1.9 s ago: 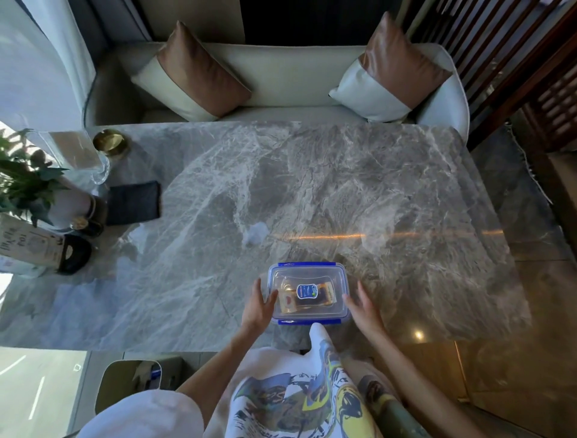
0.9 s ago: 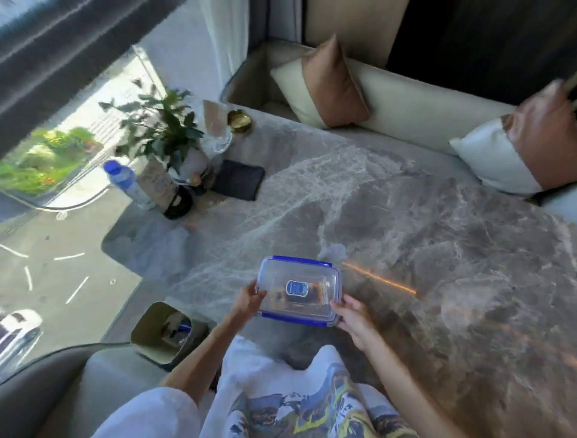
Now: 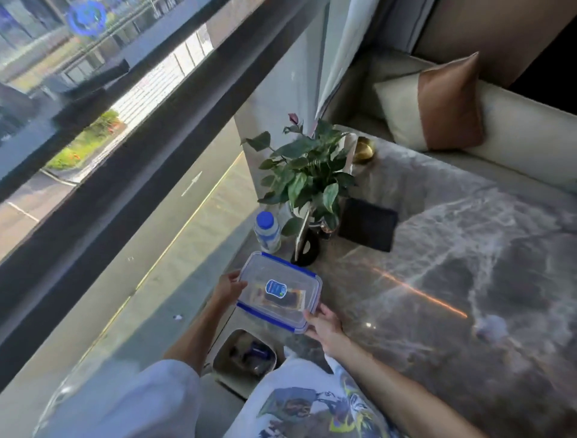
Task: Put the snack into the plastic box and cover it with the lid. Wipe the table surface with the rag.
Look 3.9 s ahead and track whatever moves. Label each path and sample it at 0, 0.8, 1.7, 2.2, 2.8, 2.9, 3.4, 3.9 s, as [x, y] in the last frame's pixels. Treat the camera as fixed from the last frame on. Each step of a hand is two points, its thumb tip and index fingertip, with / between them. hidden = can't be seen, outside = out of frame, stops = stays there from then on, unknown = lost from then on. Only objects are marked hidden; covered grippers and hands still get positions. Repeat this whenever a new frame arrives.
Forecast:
clear plastic box with blue-clip lid: [279, 291] [279, 292] [263, 286] stops
dark folded rag: [368, 224] [368, 224] [368, 224] [369, 222] [389, 215] [404, 207] [473, 290] [555, 356]
left hand: [245, 285]/[245, 275] [281, 309]/[263, 270] [371, 225]/[368, 229] [362, 226]/[350, 215] [384, 212]/[378, 207] [402, 213]/[401, 208] [486, 338]/[499, 331] [511, 338]/[512, 320]
right hand: [302, 314]/[309, 304] [295, 321]/[299, 283] [401, 243]/[401, 237] [383, 241]/[384, 226] [393, 206]/[393, 219] [413, 192]/[383, 213] [512, 306]/[488, 294] [570, 361]/[542, 349]

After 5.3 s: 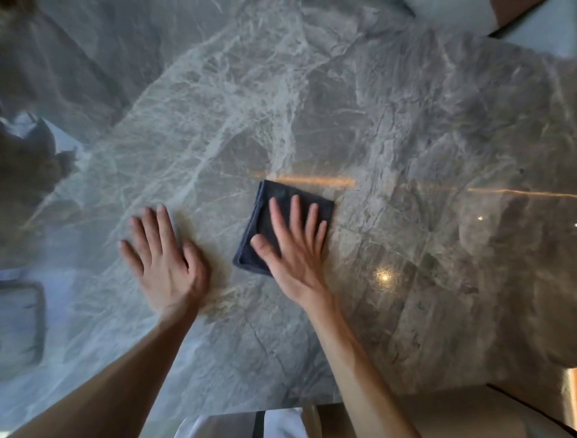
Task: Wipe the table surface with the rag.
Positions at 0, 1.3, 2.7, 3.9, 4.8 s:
dark folded rag: [284, 228] [257, 247] [261, 264] [310, 285] [238, 422]
left hand: [183, 247]/[154, 208] [188, 247]/[152, 210] [186, 246]/[159, 212] [186, 245]/[159, 211] [153, 367]/[113, 335]
right hand: [256, 238]/[275, 200] [247, 237]/[248, 206] [244, 267]/[236, 238] [306, 287]/[296, 261] outside

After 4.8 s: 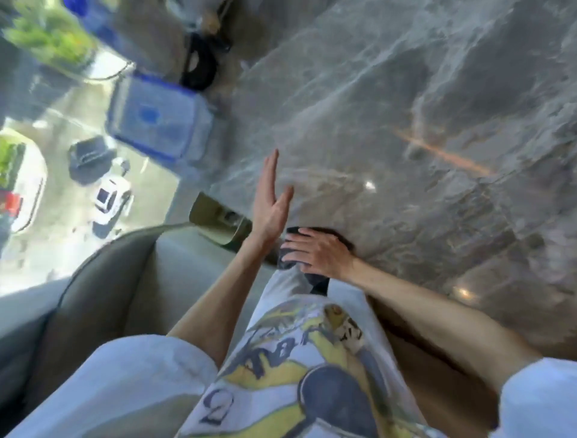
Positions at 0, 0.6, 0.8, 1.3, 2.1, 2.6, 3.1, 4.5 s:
dark folded rag: [314, 253] [336, 245] [383, 178] [365, 21] outside outside [282, 5] [276, 6]
left hand: [294, 179]/[276, 155] [303, 195]/[310, 191] [364, 116]/[356, 100] outside outside [244, 14]/[246, 10] [244, 23]/[244, 11] [255, 37]/[264, 13]
right hand: [298, 262]/[286, 256] [367, 177]/[307, 216] [460, 84]/[361, 121] outside outside [312, 38]/[314, 44] [296, 38]/[308, 53] [305, 45]/[321, 23]

